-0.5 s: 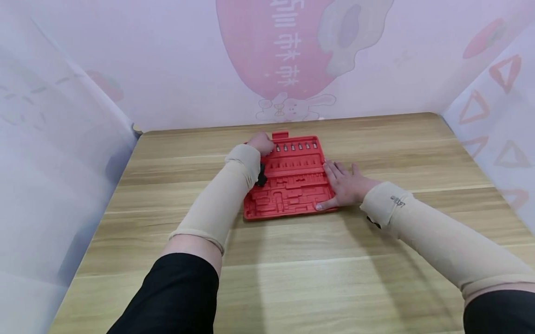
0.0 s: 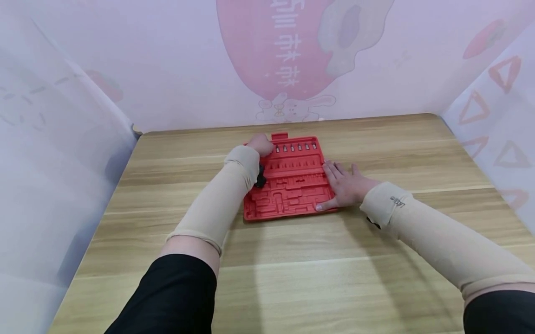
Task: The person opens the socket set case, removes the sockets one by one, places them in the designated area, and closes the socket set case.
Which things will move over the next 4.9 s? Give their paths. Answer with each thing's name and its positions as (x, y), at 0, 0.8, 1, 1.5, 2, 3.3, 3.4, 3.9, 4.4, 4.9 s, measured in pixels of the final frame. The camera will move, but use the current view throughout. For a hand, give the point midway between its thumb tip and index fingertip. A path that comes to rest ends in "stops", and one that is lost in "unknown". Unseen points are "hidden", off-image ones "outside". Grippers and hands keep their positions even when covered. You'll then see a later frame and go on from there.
small silver socket: hidden (271, 150) (271, 149) (264, 143) (244, 144) (222, 165) stops
left hand: (259, 148) (259, 146) (259, 145) (253, 137) (235, 138) (214, 161) (214, 161) (216, 162) (216, 162) (215, 155)

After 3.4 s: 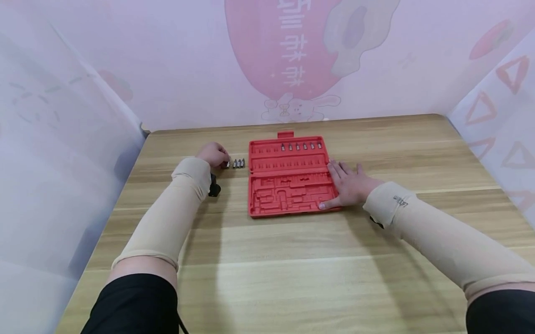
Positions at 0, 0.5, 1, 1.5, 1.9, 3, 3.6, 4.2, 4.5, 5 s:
left hand: (220, 160) (222, 160) (222, 160) (221, 154) (232, 142) (271, 143) (276, 145) (273, 145) (273, 145) (272, 140)

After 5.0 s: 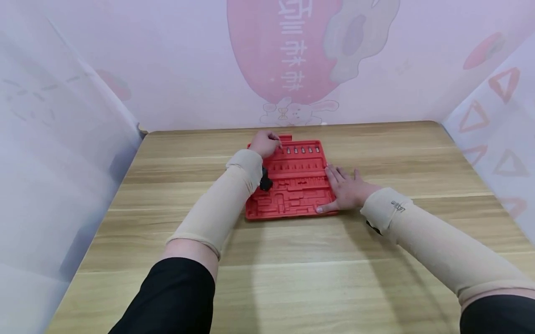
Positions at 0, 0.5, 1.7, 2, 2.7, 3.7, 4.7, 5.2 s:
small silver socket: (281, 149) (269, 145) (238, 150) (229, 152) (222, 166) stops
left hand: (270, 143) (258, 140) (230, 143) (221, 146) (215, 159) (216, 161) (224, 146) (240, 143)

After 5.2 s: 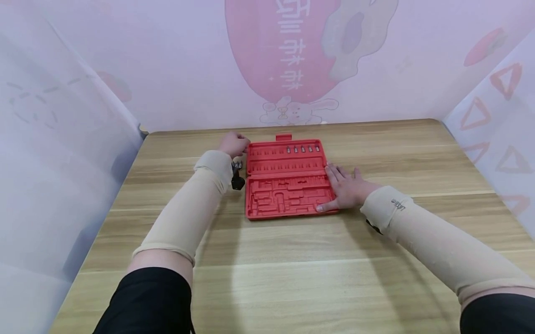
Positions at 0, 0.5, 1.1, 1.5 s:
left hand: (239, 143) (257, 140) (274, 144) (280, 147)

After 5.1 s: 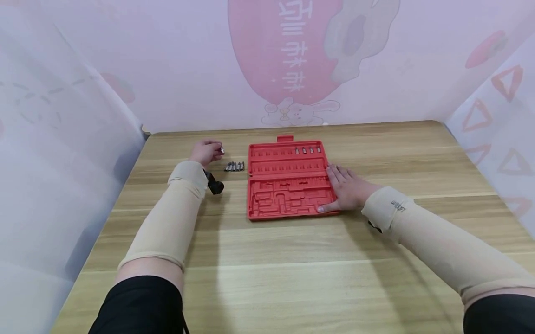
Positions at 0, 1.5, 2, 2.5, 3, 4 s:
small silver socket: (222, 150) (223, 167) stops
left hand: (212, 144) (216, 163) (214, 155) (236, 145) (255, 139) (287, 148)

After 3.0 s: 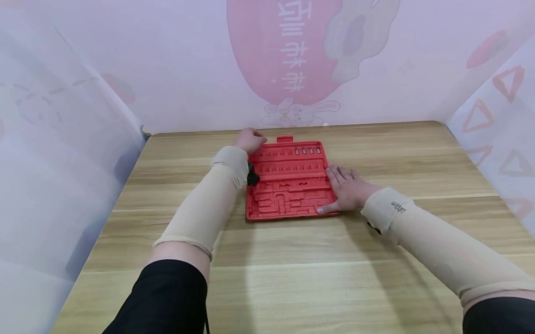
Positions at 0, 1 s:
left hand: (255, 139) (287, 149)

